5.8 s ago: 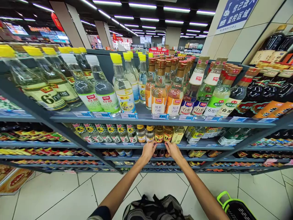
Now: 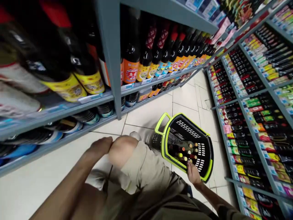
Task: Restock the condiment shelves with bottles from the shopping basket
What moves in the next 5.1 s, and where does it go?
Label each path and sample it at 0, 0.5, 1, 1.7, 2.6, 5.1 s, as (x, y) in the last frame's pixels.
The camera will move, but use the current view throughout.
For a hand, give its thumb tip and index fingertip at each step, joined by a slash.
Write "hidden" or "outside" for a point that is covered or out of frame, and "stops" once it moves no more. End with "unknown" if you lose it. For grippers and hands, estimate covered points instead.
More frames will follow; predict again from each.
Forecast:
black shopping basket with green rim: (187, 147) (187, 147) (187, 147) (187, 147) (187, 147) (196, 146)
dark bottle with red cap and red-gold label: (184, 157) (185, 156) (182, 153) (116, 146) (75, 130) (102, 136)
right hand: (188, 162)/(183, 163) (190, 153)/(189, 153) (186, 149)/(186, 150) unknown

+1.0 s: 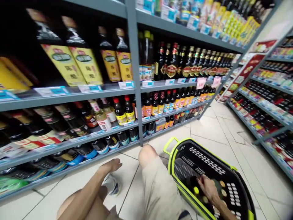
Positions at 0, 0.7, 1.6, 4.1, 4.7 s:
black shopping basket with green rim: (211, 180) (211, 180) (211, 180) (215, 180) (213, 168)
dark bottle with red cap and red-gold label: (196, 185) (132, 124) (122, 128) (130, 127) (137, 127)
right hand: (199, 178)/(200, 181) (135, 97)/(139, 104) (126, 119)/(122, 117) (220, 210)/(215, 200) (236, 189)/(236, 181)

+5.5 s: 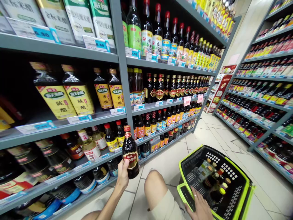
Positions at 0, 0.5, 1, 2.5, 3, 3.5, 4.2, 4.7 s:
black shopping basket with green rim: (216, 183) (214, 183) (210, 169) (197, 138) stops
dark bottle with red cap and red-gold label: (130, 155) (127, 154) (124, 155) hidden (147, 147) (177, 135) (175, 89) (156, 85)
left hand: (129, 158)/(133, 157) (125, 157)/(133, 155) (122, 158)/(129, 157) unknown
right hand: (187, 201)/(191, 187) (194, 195)/(193, 188) (190, 173)/(189, 169) unknown

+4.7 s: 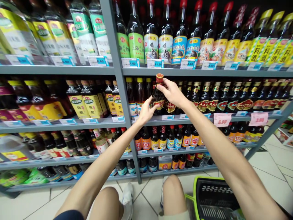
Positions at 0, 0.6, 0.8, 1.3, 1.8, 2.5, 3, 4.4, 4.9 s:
dark bottle with red cap and red-gold label: (158, 97) (162, 100) (161, 100) (161, 100) (162, 100) (161, 100) (161, 100) (164, 100) (164, 100)
left hand: (160, 105)/(158, 97) (162, 108)/(162, 103) (163, 106)/(163, 104) (161, 110)/(158, 106) (163, 116)/(164, 116) (162, 108)/(158, 106) (164, 111)/(161, 109) (138, 173)/(138, 177) (137, 174)/(134, 178)
right hand: (156, 86)/(156, 84) (161, 90)/(162, 89) (174, 89)/(174, 90) (176, 101)/(178, 100) (174, 115)/(173, 117) (170, 109)/(176, 104) (170, 109)/(172, 105) outside outside

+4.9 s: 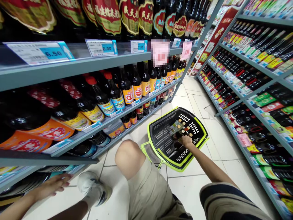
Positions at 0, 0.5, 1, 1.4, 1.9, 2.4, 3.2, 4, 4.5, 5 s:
left hand: (70, 173)/(71, 178) (83, 160)/(81, 168) outside/(81, 136) unknown

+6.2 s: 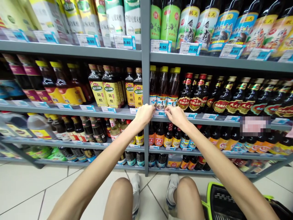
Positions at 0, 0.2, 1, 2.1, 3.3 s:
right hand: (166, 112)/(165, 112) (166, 112)/(165, 112) (150, 75)/(150, 80) (145, 71)/(151, 81) (169, 79)/(173, 84)

